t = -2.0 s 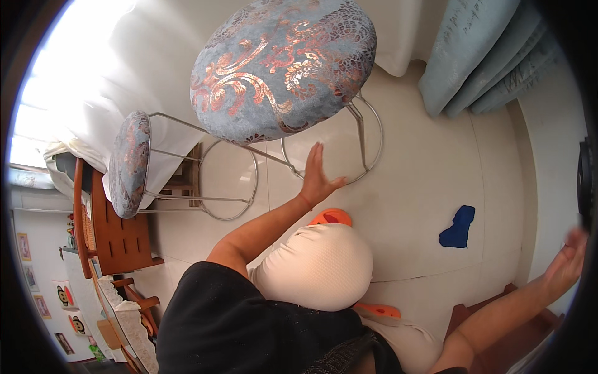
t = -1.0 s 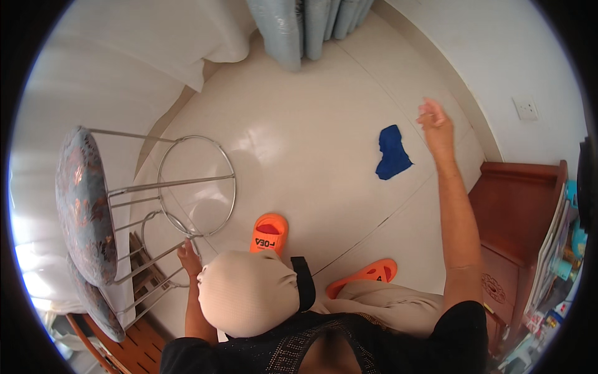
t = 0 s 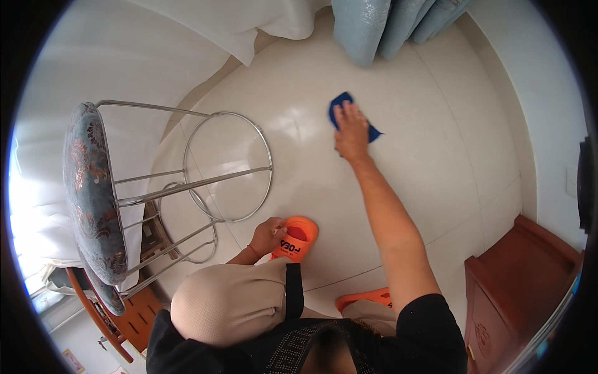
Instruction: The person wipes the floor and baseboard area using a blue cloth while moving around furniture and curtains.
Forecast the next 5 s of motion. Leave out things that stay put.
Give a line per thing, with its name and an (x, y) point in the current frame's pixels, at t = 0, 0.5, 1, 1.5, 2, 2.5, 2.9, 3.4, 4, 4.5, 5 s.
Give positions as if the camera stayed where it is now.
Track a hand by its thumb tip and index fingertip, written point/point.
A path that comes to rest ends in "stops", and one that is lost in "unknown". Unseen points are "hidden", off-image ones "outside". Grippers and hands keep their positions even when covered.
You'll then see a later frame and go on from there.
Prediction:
blue cloth: (348, 114) (369, 238) (440, 293) (411, 187) (385, 224) (497, 188) (352, 203) (498, 210) (333, 256) (431, 283) (434, 235)
left hand: (284, 229)/(284, 223) (279, 221)/(280, 215) (275, 216)/(277, 212) (277, 221)/(279, 218) (291, 182)/(293, 169) (310, 189)/(298, 142) (315, 188)/(299, 142) (315, 186)/(302, 140) (316, 181)/(304, 138) (287, 181)/(303, 135) (341, 180)/(339, 141)
right hand: (339, 131)/(338, 108) (375, 254)/(367, 255) (443, 293)/(447, 286) (413, 202)/(412, 189) (394, 231)/(392, 221) (490, 188)/(502, 183) (354, 216)/(349, 213) (500, 209)/(505, 205) (332, 270)/(328, 270) (434, 292)/(431, 287) (418, 239)/(423, 230)

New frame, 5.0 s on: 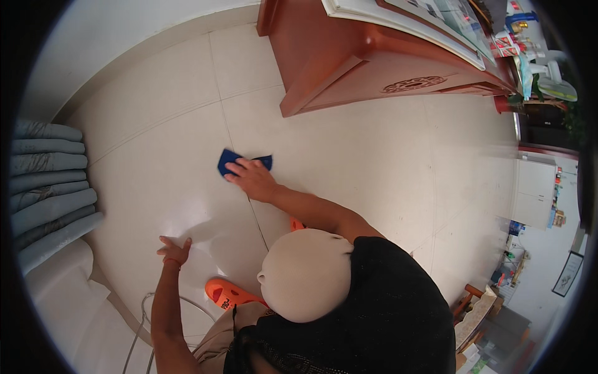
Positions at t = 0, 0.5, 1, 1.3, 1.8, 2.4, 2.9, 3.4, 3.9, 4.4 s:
blue cloth: (238, 164) (399, 174) (331, 177) (406, 221) (301, 138) (354, 152) (229, 223) (257, 145) (171, 219) (268, 86)
left hand: (188, 241)/(159, 235) (189, 243)/(161, 234) (185, 246)/(158, 237) (189, 245)/(163, 235) (188, 246)/(160, 236) (188, 222)/(172, 211) (142, 228)/(130, 221) (150, 217)/(123, 195) (154, 216)/(125, 193) (153, 223)/(126, 196)
right hand: (240, 182)/(231, 176) (400, 170)/(406, 164) (337, 187)/(330, 176) (408, 217)/(410, 214) (309, 156)/(300, 145) (353, 153)/(357, 142) (238, 216)/(223, 219) (261, 153)/(251, 133) (178, 213)/(167, 217) (268, 81)/(268, 71)

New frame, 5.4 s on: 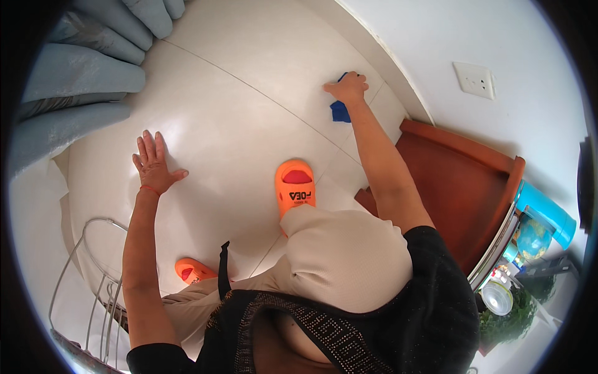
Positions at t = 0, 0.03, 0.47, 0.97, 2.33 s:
blue cloth: (341, 104) (341, 104) (339, 105) (311, 83) (211, 130)
right hand: (326, 88)/(350, 83) (327, 89)/(350, 83) (326, 89)/(348, 82) (307, 94)/(315, 74) (221, 141)/(206, 134)

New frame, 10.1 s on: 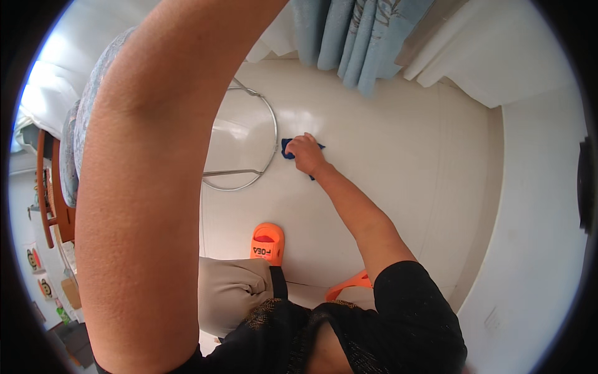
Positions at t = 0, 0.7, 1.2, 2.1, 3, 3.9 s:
blue cloth: (292, 149) (453, 176) (401, 119) (453, 117) (365, 178) (415, 167)
blue-grey patterned curtain: (355, 37) (477, 120) stops
left hand: outside (233, 244)/(243, 228) (252, 241)/(256, 226) (251, 265)/(253, 251) (257, 244)/(260, 237) (252, 239)/(254, 234)
right hand: (296, 155)/(288, 155) (454, 169)/(465, 165) (408, 125)/(407, 111) (451, 105)/(457, 95) (379, 182)/(374, 169) (416, 181)/(414, 167)

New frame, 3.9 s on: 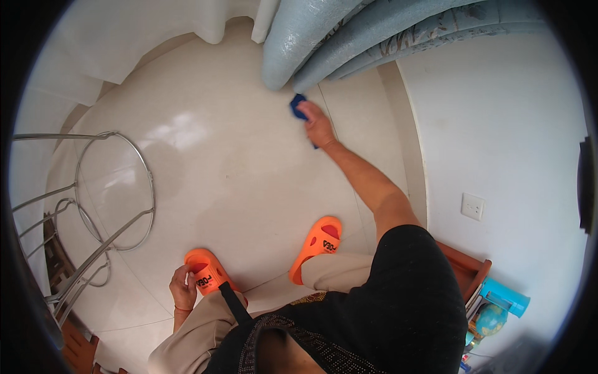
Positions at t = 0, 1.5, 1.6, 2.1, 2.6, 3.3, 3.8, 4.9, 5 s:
blue cloth: (300, 109) (172, 186) (167, 225) (272, 119) (240, 213) (229, 168) (331, 157) (380, 234) (390, 203)
left hand: (189, 274)/(188, 268) (189, 279)/(165, 269) (189, 278)/(165, 269) (178, 280)/(161, 268) (172, 283)/(159, 271) (175, 202)/(172, 177) (204, 148)/(194, 125) (246, 199)/(225, 166) (257, 204)/(234, 166)
right hand: (308, 122)/(299, 109) (186, 188)/(177, 187) (178, 228)/(171, 230) (274, 125)/(261, 117) (259, 206)/(247, 208) (246, 174)/(237, 168) (316, 169)/(327, 156) (375, 231)/(384, 231) (386, 205)/(393, 202)

